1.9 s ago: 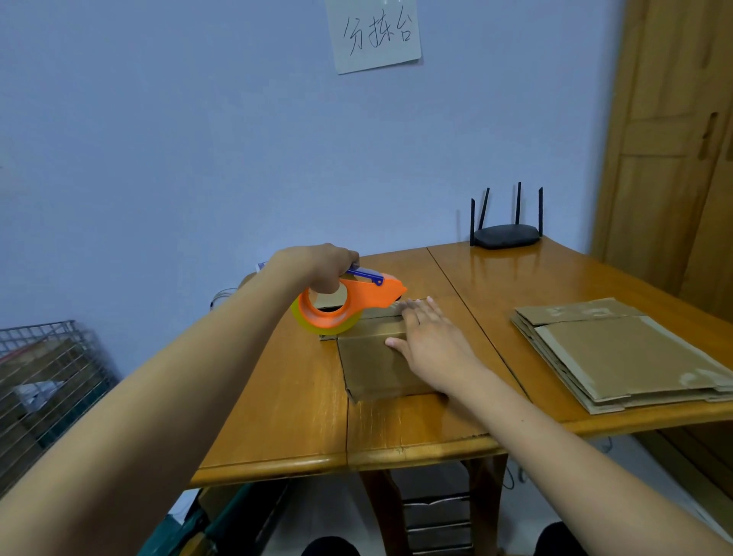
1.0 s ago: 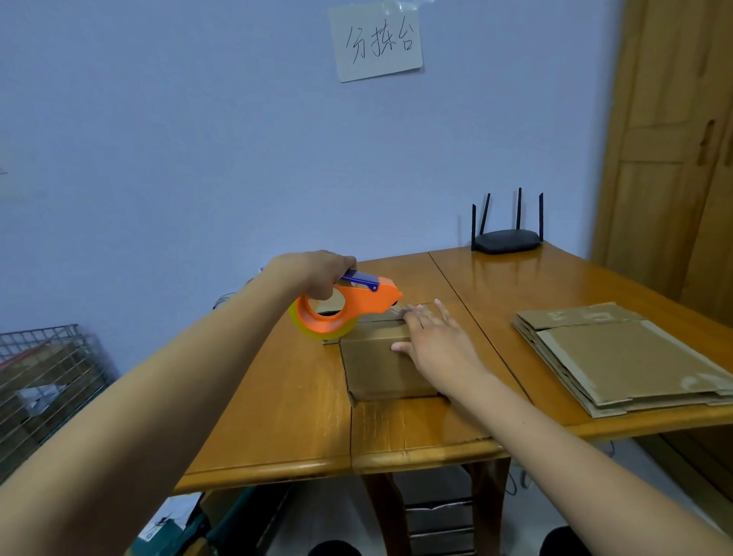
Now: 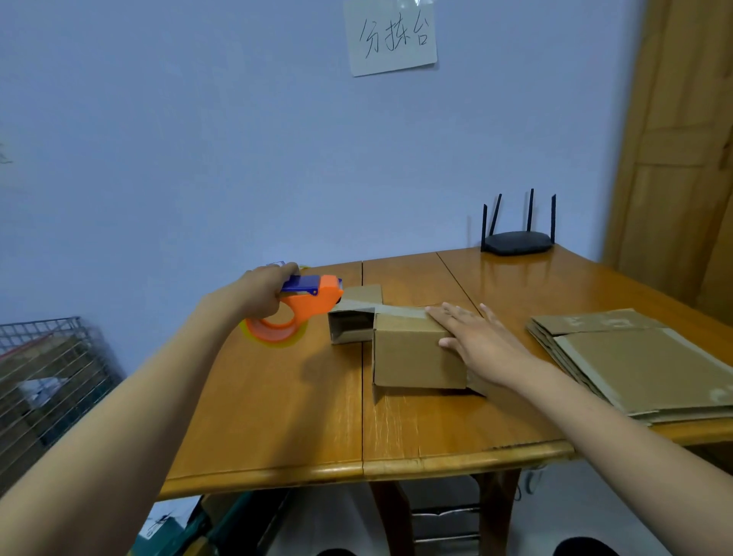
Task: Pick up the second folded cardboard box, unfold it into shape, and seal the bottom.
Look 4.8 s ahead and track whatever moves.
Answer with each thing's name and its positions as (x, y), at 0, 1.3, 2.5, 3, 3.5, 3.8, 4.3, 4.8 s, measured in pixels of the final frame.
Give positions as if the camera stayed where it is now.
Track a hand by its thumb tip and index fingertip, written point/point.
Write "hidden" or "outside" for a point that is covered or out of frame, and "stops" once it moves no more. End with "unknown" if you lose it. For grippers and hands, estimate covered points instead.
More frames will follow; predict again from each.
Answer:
orange tape dispenser with tape roll: (291, 310) (301, 363) (315, 374) (304, 357) (291, 383) (293, 388) (298, 399) (292, 395)
small brown cardboard box: (421, 350) (410, 355) (407, 362) (405, 353) (401, 299) (394, 318) (407, 326) (419, 334)
left hand: (267, 294)/(293, 282) (282, 358)/(305, 337) (306, 370)/(323, 347) (293, 328)/(322, 323) (274, 358)/(289, 355) (278, 374)/(284, 373) (284, 387)/(284, 379) (384, 328)/(378, 318)
right hand: (442, 337)/(430, 301) (407, 351)/(414, 306) (368, 371)/(371, 309) (367, 372)/(360, 307) (366, 311)/(365, 243) (386, 337)/(400, 254) (399, 336)/(419, 270) (433, 292)/(432, 321)

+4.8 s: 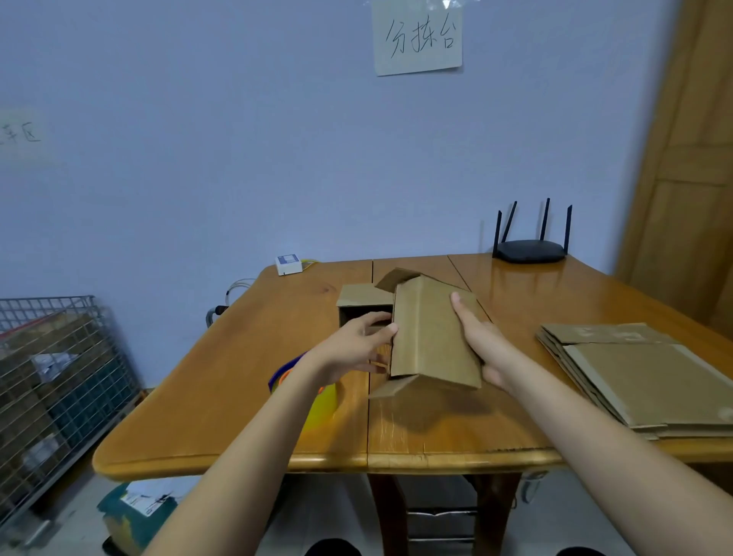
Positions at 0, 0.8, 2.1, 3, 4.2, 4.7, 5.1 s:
small brown cardboard box: (431, 332) (423, 363) (421, 355) (421, 350) (422, 362) (422, 358) (444, 317)
left hand: (397, 324)/(391, 314) (389, 339)/(401, 340) (399, 323)/(394, 323) (408, 332)/(398, 322) (386, 325)/(399, 338) (381, 302)/(376, 293) (420, 287)/(409, 286)
right hand: (448, 292)/(443, 321) (435, 319)/(463, 325) (433, 307)/(439, 317) (468, 327)/(466, 324) (468, 331)/(472, 332) (471, 333)/(464, 331) (476, 300)/(487, 278)

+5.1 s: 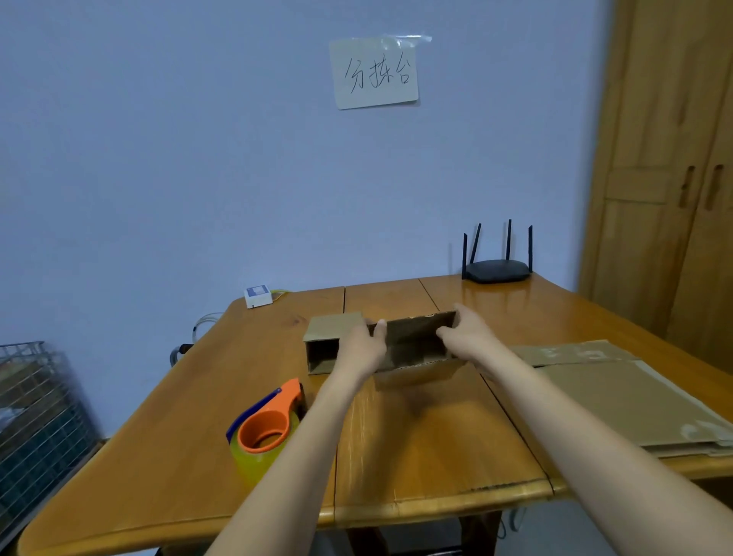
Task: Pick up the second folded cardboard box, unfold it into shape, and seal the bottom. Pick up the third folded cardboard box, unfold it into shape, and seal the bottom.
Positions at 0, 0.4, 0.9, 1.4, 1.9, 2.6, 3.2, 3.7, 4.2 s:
small brown cardboard box: (412, 347) (423, 335) (403, 334) (391, 329) stops
larger brown cardboard box with old tape marks: (613, 394) (613, 394) (613, 394) (613, 394) (613, 394) (600, 396) (595, 387) (534, 349) (419, 384)
left hand: (383, 321)/(373, 319) (406, 327)/(395, 317) (413, 344)/(392, 320) (401, 335)/(383, 316) (428, 338)/(409, 322) (565, 372)/(532, 359) (562, 377)/(552, 394) (510, 320)/(450, 289) (413, 370)/(339, 315)
right hand: (441, 330)/(450, 305) (441, 325)/(455, 319) (424, 333)/(440, 318) (409, 327)/(424, 314) (448, 340)/(467, 333) (616, 375)/(628, 366) (655, 359)/(659, 360) (541, 287)/(548, 293) (397, 339)/(399, 335)

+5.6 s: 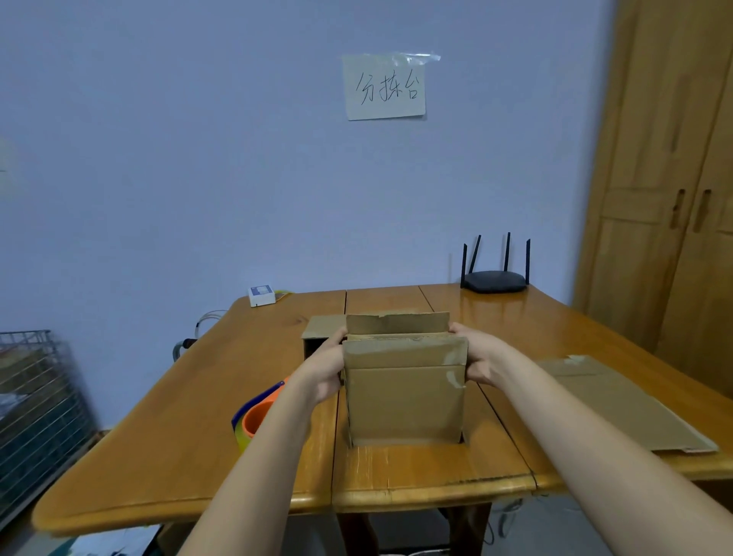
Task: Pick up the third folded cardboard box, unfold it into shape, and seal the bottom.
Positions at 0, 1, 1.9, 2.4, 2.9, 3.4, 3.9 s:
orange tape dispenser with tape roll: (259, 417) (259, 417) (259, 417) (259, 417) (278, 424) (259, 420) (243, 415)
left hand: (379, 347)/(370, 328) (373, 340)/(380, 328) (388, 343)/(386, 325) (387, 341)/(384, 324) (270, 403)/(267, 380) (250, 414)/(246, 408) (236, 407)/(245, 403)
right hand: (435, 347)/(434, 334) (398, 341)/(403, 327) (400, 344)/(407, 324) (397, 341)/(406, 327) (300, 345)/(296, 331) (292, 378)/(291, 370) (273, 373)/(294, 351)

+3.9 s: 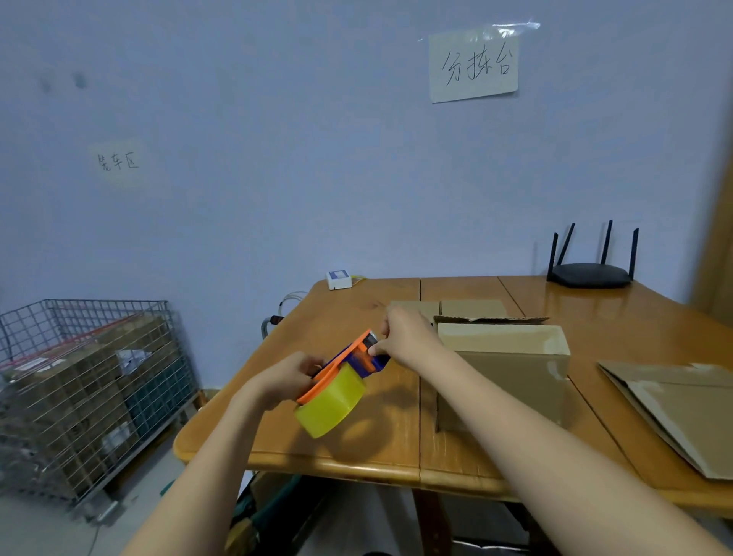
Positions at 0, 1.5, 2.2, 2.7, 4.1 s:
orange tape dispenser with tape roll: (337, 386) (358, 374) (356, 360) (372, 326) (378, 311)
left hand: (332, 379)/(339, 376) (346, 375)/(354, 364) (336, 347)/(354, 348) (348, 317)/(368, 302) (351, 299)/(370, 283)
right hand: (367, 351)/(385, 332) (448, 313)/(456, 315) (457, 331)/(454, 325) (472, 319)/(471, 315) (518, 300)/(513, 304)

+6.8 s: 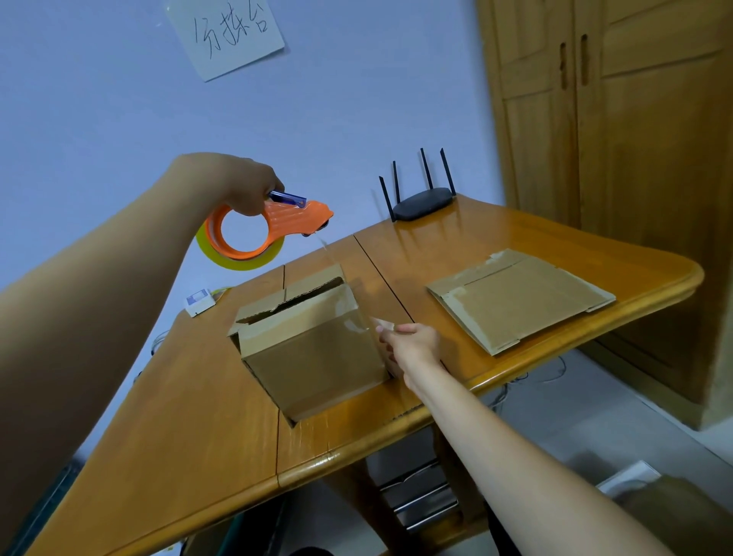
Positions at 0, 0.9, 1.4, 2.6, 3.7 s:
left hand: (251, 201)/(273, 207) (252, 206)/(273, 209) (251, 204)/(273, 206) (262, 197)/(285, 196) (252, 206)/(273, 206)
right hand: (376, 328)/(393, 328) (372, 328)/(392, 327) (358, 304)/(362, 273) (335, 339)/(351, 314) (342, 341)/(356, 325)

